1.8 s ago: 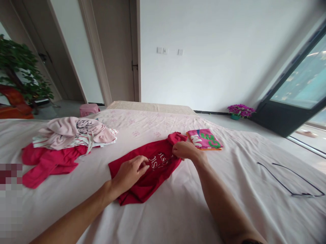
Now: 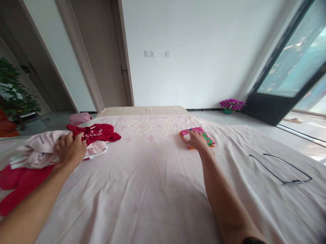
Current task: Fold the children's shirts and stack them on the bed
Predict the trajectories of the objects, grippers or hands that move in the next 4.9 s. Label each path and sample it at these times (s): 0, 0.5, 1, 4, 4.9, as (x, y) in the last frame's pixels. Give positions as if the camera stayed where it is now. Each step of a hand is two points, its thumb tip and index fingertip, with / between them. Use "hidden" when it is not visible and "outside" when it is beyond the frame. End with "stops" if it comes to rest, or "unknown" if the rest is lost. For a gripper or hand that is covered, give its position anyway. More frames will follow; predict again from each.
pink shirt with green and white print: (198, 136) (197, 136) (155, 141) (58, 130) (45, 154)
orange T-shirt: (187, 144) (187, 144) (187, 144) (187, 144) (176, 134)
left hand: (89, 142)/(88, 136) (113, 162)/(118, 158) (112, 163)/(118, 158) (66, 129)/(61, 111) (111, 161)/(118, 153)
right hand: (186, 142)/(187, 133) (193, 139)/(193, 137) (169, 137)/(167, 134) (184, 130)/(183, 127) (184, 133)/(182, 129)

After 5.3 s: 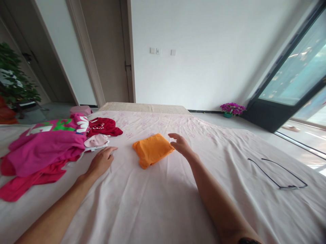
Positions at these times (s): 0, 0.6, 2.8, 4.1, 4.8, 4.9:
orange T-shirt: (153, 149) (150, 149) (143, 157) hidden (80, 129) (80, 129)
right hand: (173, 144)/(168, 135) (155, 159)/(150, 153) (176, 131)/(175, 124) (178, 143)/(175, 140) (179, 154)/(178, 147) (179, 155)/(178, 147)

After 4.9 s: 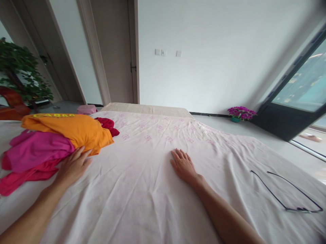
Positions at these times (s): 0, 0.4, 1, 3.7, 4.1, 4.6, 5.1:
orange T-shirt: (75, 129) (75, 129) (75, 129) (146, 162) (146, 162) (143, 169) (136, 166)
left hand: (89, 159)/(89, 151) (89, 159)/(89, 151) (80, 153)/(83, 147) (115, 144)/(116, 142) (117, 140)/(116, 140) (116, 149)/(118, 145) (109, 136)/(112, 127)
right hand: (172, 161)/(173, 153) (173, 161)/(172, 153) (173, 160)/(172, 153) (187, 151)/(182, 151) (181, 156)/(179, 151) (188, 159)/(185, 154) (156, 161)/(157, 157)

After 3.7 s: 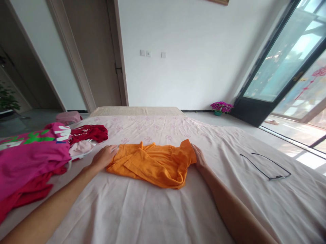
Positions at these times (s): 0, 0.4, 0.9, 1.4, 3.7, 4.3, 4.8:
orange T-shirt: (152, 163) (152, 163) (151, 169) (143, 168) (149, 145) (146, 149) (144, 158)
left hand: (117, 149)/(116, 148) (120, 145)/(119, 145) (122, 154)/(122, 150) (115, 141)/(115, 132) (108, 154)/(110, 151) (98, 163)/(99, 151) (106, 161)/(105, 154)
right hand: (191, 145)/(185, 146) (187, 151)/(183, 146) (192, 153)/(188, 148) (164, 159)/(163, 155) (189, 152)/(189, 148) (199, 163)/(194, 152) (195, 152)/(197, 151)

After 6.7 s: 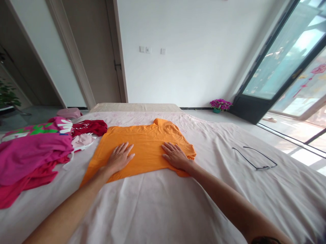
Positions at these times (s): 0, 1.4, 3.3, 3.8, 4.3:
orange T-shirt: (143, 149) (143, 149) (141, 140) (141, 139) (142, 148)
left hand: (132, 155)/(132, 146) (114, 158)/(115, 150) (105, 146)/(104, 147) (106, 156)/(108, 149) (95, 168)/(100, 169)
right hand: (163, 155)/(162, 146) (193, 161)/(189, 159) (176, 132)/(177, 133) (185, 145)/(180, 142) (197, 154)/(190, 155)

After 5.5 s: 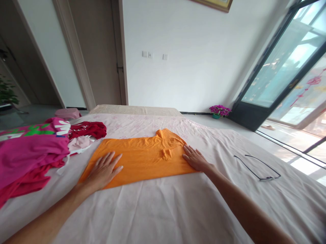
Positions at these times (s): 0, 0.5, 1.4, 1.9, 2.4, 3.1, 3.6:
orange T-shirt: (142, 159) (142, 159) (139, 162) (140, 159) (141, 165) stops
left hand: (119, 168)/(119, 156) (139, 149)/(139, 142) (116, 139)/(115, 136) (114, 142)/(112, 140) (97, 160)/(102, 156) (93, 166)/(96, 163) (91, 172)/(94, 171)
right hand: (183, 155)/(183, 147) (155, 145)/(154, 139) (167, 134)/(170, 129) (177, 133)/(176, 132) (190, 154)/(186, 152) (197, 161)/(191, 159) (200, 165)/(195, 164)

